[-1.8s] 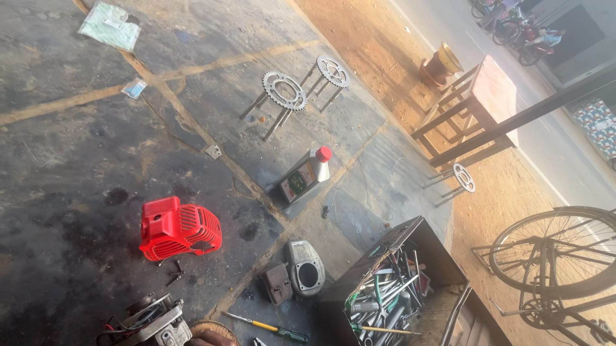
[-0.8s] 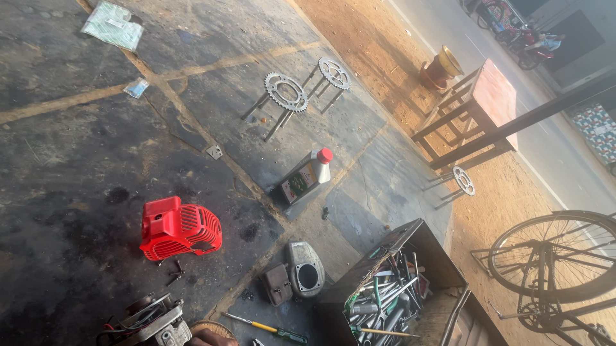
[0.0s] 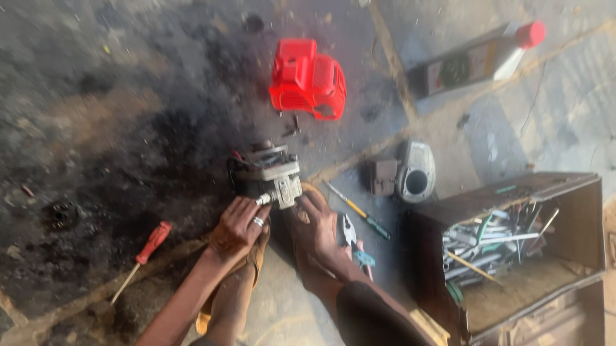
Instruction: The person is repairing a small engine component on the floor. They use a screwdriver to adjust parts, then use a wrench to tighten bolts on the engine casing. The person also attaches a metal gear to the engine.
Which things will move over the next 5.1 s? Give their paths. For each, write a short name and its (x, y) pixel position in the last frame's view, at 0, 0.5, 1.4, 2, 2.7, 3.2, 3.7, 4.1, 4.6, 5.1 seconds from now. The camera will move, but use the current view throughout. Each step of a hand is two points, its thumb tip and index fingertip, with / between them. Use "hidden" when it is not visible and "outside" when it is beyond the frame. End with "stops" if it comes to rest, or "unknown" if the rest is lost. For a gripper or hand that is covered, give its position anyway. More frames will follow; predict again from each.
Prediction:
teal T-handle wrench: (364, 258) (364, 258) (364, 258) (364, 258) (364, 258) (363, 271) (367, 248) (381, 235) (304, 199) hidden
left hand: (263, 220)/(266, 206) (270, 215)/(269, 208) (266, 212)/(269, 204) (253, 222)/(259, 209) (186, 248)/(181, 242) (202, 250)/(197, 244) (238, 255)/(235, 247) (273, 258)/(272, 248) (293, 209)/(287, 205) (287, 211)/(293, 203)
right hand: (293, 211)/(293, 200) (291, 205)/(294, 195) (291, 210)/(298, 196) (328, 210)/(330, 200) (365, 282)/(379, 257) (369, 279)/(375, 271) (367, 259)/(366, 236) (380, 237)/(380, 225) (314, 206)/(308, 187) (312, 216)/(304, 193)

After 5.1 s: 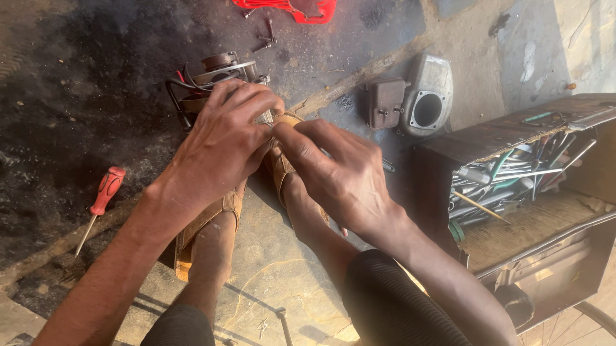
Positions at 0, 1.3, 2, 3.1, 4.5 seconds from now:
left hand: (266, 148)/(274, 139) (265, 131)/(270, 137) (263, 130)/(270, 135) (268, 137)/(262, 125) (272, 127)/(272, 123)
right hand: (293, 157)/(279, 124) (318, 162)/(320, 157) (309, 162)/(318, 156) (289, 158)/(301, 141) (304, 139)/(308, 127)

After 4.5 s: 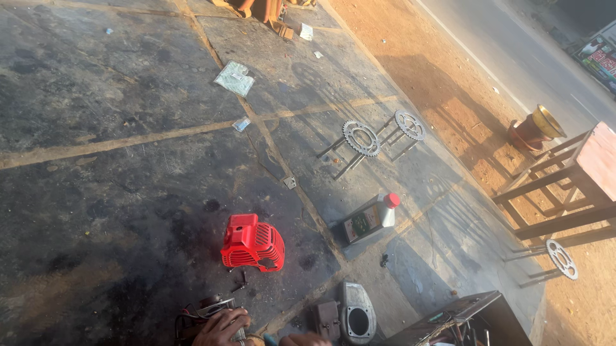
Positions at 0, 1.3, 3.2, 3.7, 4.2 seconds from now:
left hand: (253, 340)/(253, 337) (232, 327)/(235, 312) unknown

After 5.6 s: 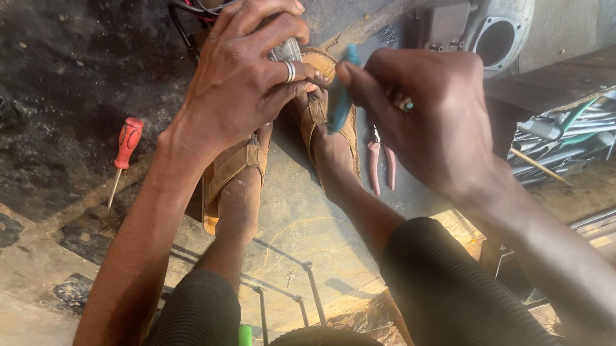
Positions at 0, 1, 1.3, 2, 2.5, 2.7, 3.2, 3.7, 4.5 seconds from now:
teal T-handle wrench: (342, 88) (332, 82) (325, 61) (330, 83) (323, 90) (324, 87) (332, 82) (325, 89) (337, 85)
left hand: (309, 91)/(307, 82) (305, 78)/(300, 78) (306, 78)/(300, 78) (300, 76)/(296, 75) (302, 82)/(295, 77) (299, 85)/(297, 74) (303, 82)/(297, 77) (302, 81)/(295, 79) (296, 79)/(284, 84)
right hand: (355, 84)/(368, 101) (328, 101)/(362, 72) (316, 101)/(347, 82) (352, 80)/(361, 72) (335, 81)/(353, 112) (345, 100)/(369, 109) (353, 68)/(356, 80) (330, 90)/(357, 112) (354, 63)/(357, 90)

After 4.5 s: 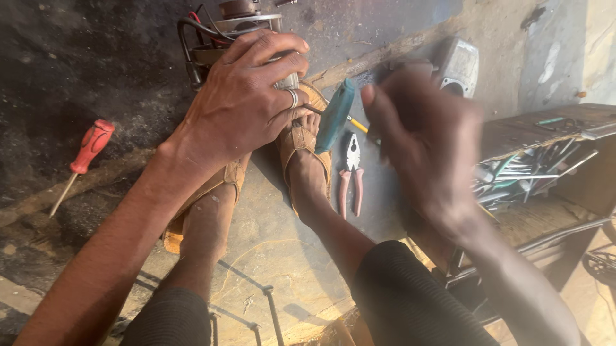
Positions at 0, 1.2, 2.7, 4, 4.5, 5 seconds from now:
teal T-handle wrench: (334, 115) (328, 120) (293, 141) (278, 141) (266, 156) (278, 136)
left hand: (299, 105)/(286, 108) (299, 107)/(285, 111) (276, 138)/(268, 140) (265, 128)/(272, 116) (269, 128)/(281, 115) (276, 133)/(274, 122)
right hand: (367, 100)/(364, 122) (336, 108)/(347, 134) (299, 149)/(299, 127) (316, 175)/(295, 129) (307, 186)/(281, 135) (290, 178)/(262, 139)

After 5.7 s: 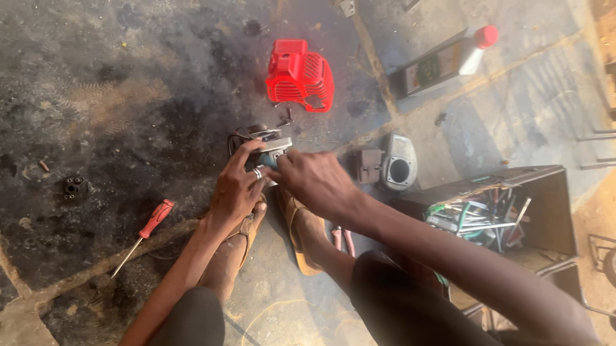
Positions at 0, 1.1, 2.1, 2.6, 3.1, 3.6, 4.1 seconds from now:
teal T-handle wrench: (269, 161) (276, 166) (279, 180) (280, 179) (272, 168) (273, 178) (278, 179)
right hand: (279, 177)/(286, 172) (290, 183)/(270, 163) (279, 176)/(277, 168) (287, 185)/(284, 171) (290, 184)/(295, 176) (292, 178)/(293, 173) (295, 182)/(268, 165)

